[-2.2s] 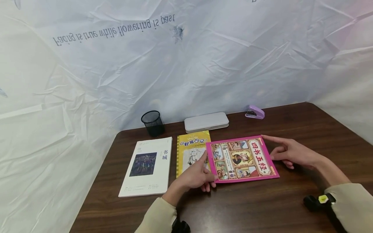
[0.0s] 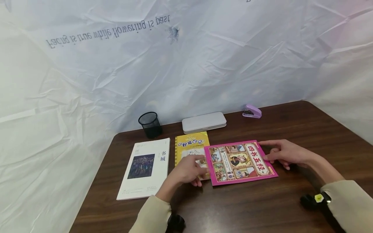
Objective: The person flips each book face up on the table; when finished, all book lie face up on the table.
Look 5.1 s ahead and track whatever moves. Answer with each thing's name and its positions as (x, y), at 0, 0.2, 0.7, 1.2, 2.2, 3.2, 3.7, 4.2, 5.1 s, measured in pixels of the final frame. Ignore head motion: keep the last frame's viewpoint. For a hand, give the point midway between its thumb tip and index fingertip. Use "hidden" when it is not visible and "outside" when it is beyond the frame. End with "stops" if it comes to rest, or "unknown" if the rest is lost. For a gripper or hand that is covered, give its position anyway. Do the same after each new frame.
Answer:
left hand: (210, 165) (206, 157) (208, 150) (208, 151) (206, 156) (206, 164) (207, 168) (210, 172) (221, 170)
right hand: (265, 151) (267, 154) (271, 163) (270, 165) (269, 161) (269, 156) (269, 155) (267, 151) (263, 149)

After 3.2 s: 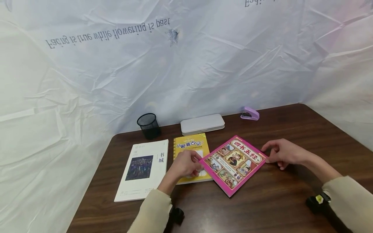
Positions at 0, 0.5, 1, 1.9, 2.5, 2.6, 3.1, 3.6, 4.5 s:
pink illustrated book: (234, 162) (234, 163) (235, 163) (239, 158) (240, 156) (241, 157) (240, 155) (240, 153) (239, 150)
left hand: (205, 166) (206, 170) (208, 173) (220, 171) (222, 172) (222, 172) (224, 170) (224, 168) (226, 165)
right hand: (266, 157) (267, 157) (265, 153) (261, 150) (260, 150) (261, 150) (259, 148) stops

